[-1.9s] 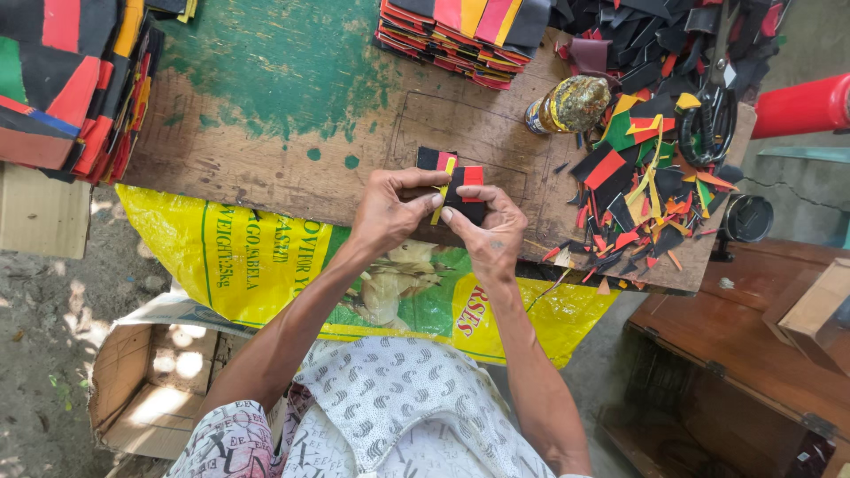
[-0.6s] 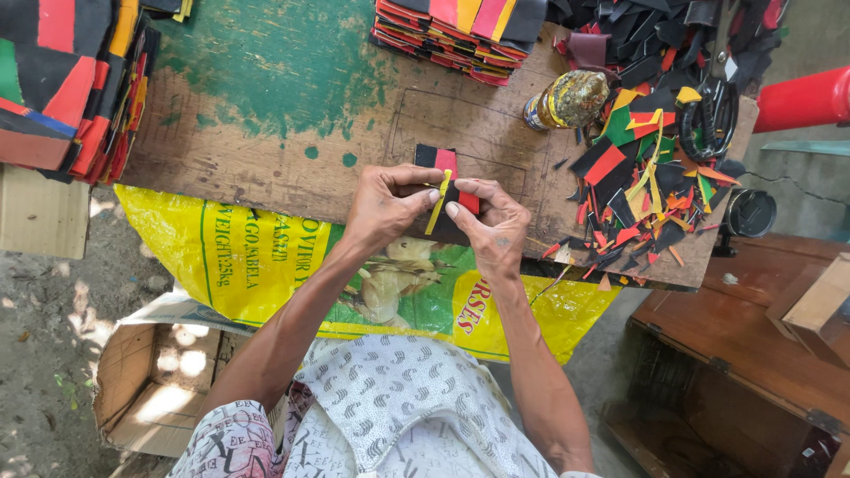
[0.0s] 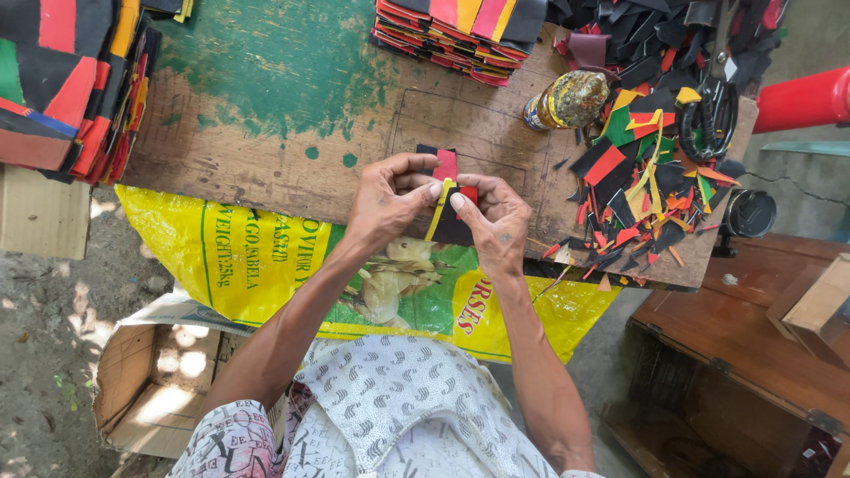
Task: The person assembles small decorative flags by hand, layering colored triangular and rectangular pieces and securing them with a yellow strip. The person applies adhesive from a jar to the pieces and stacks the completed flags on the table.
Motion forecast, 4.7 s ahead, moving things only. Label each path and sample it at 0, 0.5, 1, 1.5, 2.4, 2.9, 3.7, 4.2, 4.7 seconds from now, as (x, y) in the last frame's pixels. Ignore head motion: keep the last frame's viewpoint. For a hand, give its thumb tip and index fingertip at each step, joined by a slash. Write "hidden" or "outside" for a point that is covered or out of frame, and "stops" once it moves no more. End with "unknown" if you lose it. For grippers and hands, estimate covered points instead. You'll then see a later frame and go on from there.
black and red patch with yellow strip: (453, 212) (452, 215) (455, 215) (451, 213) (457, 212) (459, 213) (468, 207) (479, 205) (515, 198)
green, red and black patch: (438, 162) (438, 162) (438, 162) (438, 162) (438, 162) (438, 162) (438, 162) (438, 162) (462, 177)
left hand: (438, 187)/(436, 162) (438, 190)/(437, 169) (433, 191)/(433, 168) (436, 198)/(434, 175) (438, 199)/(438, 174) (442, 207)/(435, 180) (444, 206)/(440, 179) (442, 222)/(442, 191) (450, 210)/(464, 167)
right hand: (455, 197)/(462, 178) (455, 198)/(462, 184) (457, 196)/(469, 174) (451, 207)/(464, 175) (452, 202)/(466, 168) (460, 202)/(457, 197) (462, 207)/(458, 192) (457, 214)/(458, 207) (503, 201)/(504, 191)

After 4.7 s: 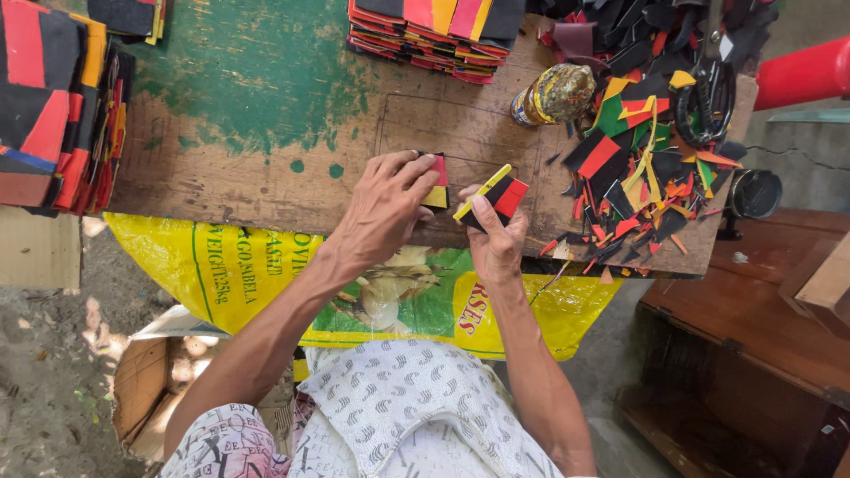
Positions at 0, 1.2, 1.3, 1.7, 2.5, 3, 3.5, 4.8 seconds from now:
black and red patch with yellow strip: (493, 198) (477, 214) (476, 205) (453, 181) stops
green, red and black patch: (434, 181) (398, 151) (397, 171) (394, 178) (405, 189) stops
left hand: (427, 214)/(437, 170) (394, 163)/(385, 124) (399, 182)/(389, 146) (401, 191)/(387, 157) (406, 204)/(409, 175) stops
right hand: (481, 201)/(481, 191) (453, 225)/(443, 223) (453, 213)/(450, 211) (438, 196)/(445, 169) (435, 200)/(442, 170) (433, 201)/(441, 169) (433, 201)/(440, 171) (429, 208)/(442, 177)

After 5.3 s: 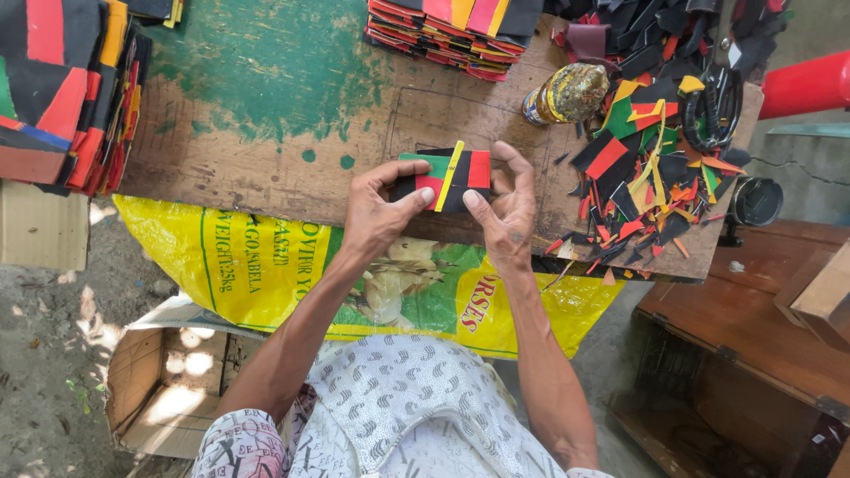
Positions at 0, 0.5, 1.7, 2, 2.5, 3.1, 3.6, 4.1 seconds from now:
black and red patch with yellow strip: (467, 178) (470, 182) (468, 190) (466, 192) (464, 198) stops
green, red and black patch: (422, 179) (424, 186) (426, 189) (423, 192) (422, 200) stops
right hand: (468, 198)/(497, 152) (449, 203)/(456, 171) (453, 196)/(456, 173) (454, 196)/(456, 175) (452, 197)/(455, 177) (453, 196)/(456, 178) (451, 199)/(454, 182) (454, 194)/(468, 155)

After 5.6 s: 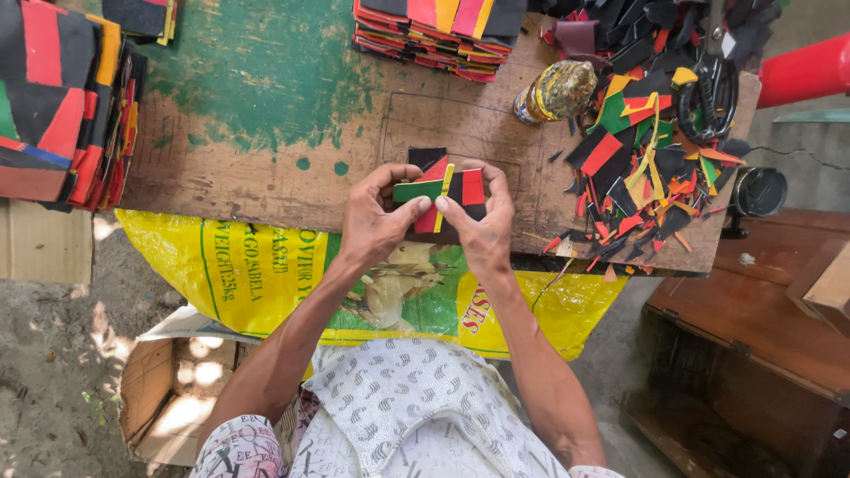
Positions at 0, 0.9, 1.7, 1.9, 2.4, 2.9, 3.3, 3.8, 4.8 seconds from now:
black and red patch with yellow strip: (462, 194) (513, 184) (545, 196) (521, 178) (512, 177) (508, 180) (508, 181) (510, 180) (496, 204)
green, red and black patch: (418, 200) (468, 194) (498, 193) (474, 174) (464, 175) (461, 176) (461, 177) (462, 177) (457, 204)
black patch with red triangle: (429, 163) (429, 163) (386, 160) (413, 172) (410, 167) (410, 170) (411, 171) (413, 170) (414, 188)
left hand: (427, 201)/(419, 172) (403, 181)/(394, 155) (382, 173)/(378, 160) (399, 206)/(411, 171) (415, 191)/(416, 164) (415, 191)/(417, 163) (416, 192)/(418, 163) (422, 193)/(418, 164) (428, 216)/(421, 166)
right hand: (441, 201)/(466, 167) (483, 208)/(495, 182) (492, 205)/(512, 185) (471, 189)/(478, 176) (456, 193)/(464, 178) (448, 195)/(460, 181) (448, 195)/(462, 180) (444, 199)/(465, 175) (469, 200)/(476, 158)

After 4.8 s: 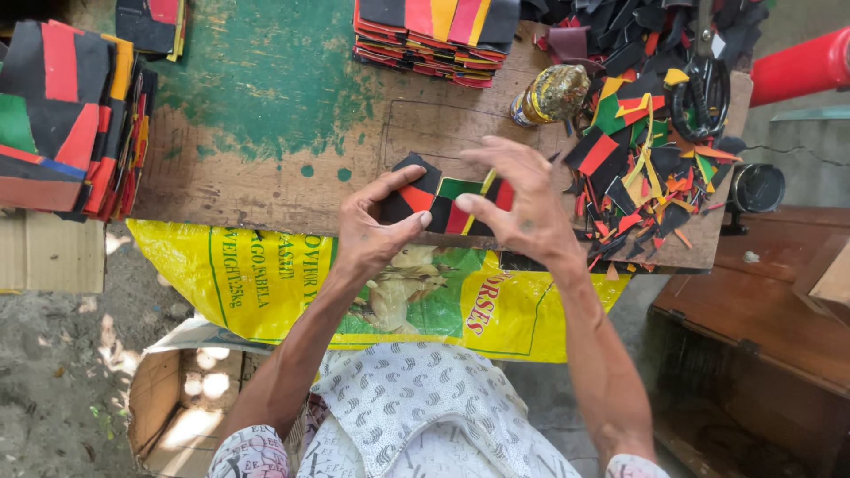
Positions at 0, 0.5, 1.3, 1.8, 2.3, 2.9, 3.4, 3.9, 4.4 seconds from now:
black and red patch with yellow strip: (494, 206) (495, 227) (492, 230) (486, 233) (479, 235) (463, 235) (475, 227) (477, 197) (494, 161)
green, red and black patch: (456, 206) (457, 213) (455, 213) (451, 216) (447, 219) (438, 220) (448, 216) (441, 193) (450, 170)
black patch with red triangle: (413, 190) (416, 193) (414, 193) (412, 193) (411, 193) (411, 189) (418, 193) (403, 176) (406, 173)
left hand: (428, 218)/(420, 171) (424, 208)/(423, 177) (423, 206)/(422, 177) (430, 197)/(419, 176) (426, 192)/(415, 175) (427, 188)/(419, 184) (428, 200)/(405, 163) (412, 196)/(402, 172) (412, 183)/(416, 182)
right hand: (468, 202)/(473, 161) (454, 205)/(453, 194) (449, 204)/(449, 196) (446, 204)/(447, 198) (443, 203)/(445, 199) (439, 201)/(443, 195) (446, 203)/(450, 198) (465, 178)/(472, 141) (447, 180)/(452, 162)

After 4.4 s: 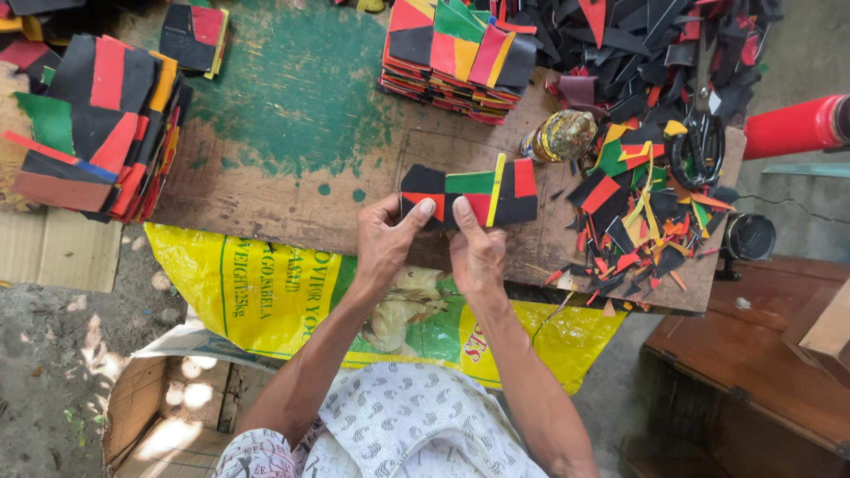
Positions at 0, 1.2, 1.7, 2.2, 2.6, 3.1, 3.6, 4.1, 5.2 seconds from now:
black and red patch with yellow strip: (513, 191) (488, 195) (424, 188) (361, 191) (374, 199) stops
green, red and black patch: (467, 197) (447, 196) (383, 192) (329, 203) (340, 207) stops
black patch with red triangle: (422, 195) (406, 186) (341, 189) (295, 211) (302, 208) stops
left hand: (428, 205)/(431, 205) (400, 190)/(410, 187) (293, 179)/(325, 180) (229, 206)/(218, 180) (281, 237)/(239, 206) (284, 246)/(247, 209) (291, 241)/(289, 218) (249, 238)/(229, 211) (282, 185)/(270, 154)
right hand: (461, 205)/(467, 188) (493, 209)/(485, 195) (480, 178)/(434, 179) (414, 188)/(401, 171) (415, 215)/(421, 173) (422, 220)/(420, 192) (415, 222)/(402, 207) (433, 217)/(425, 208) (431, 220)/(413, 207)

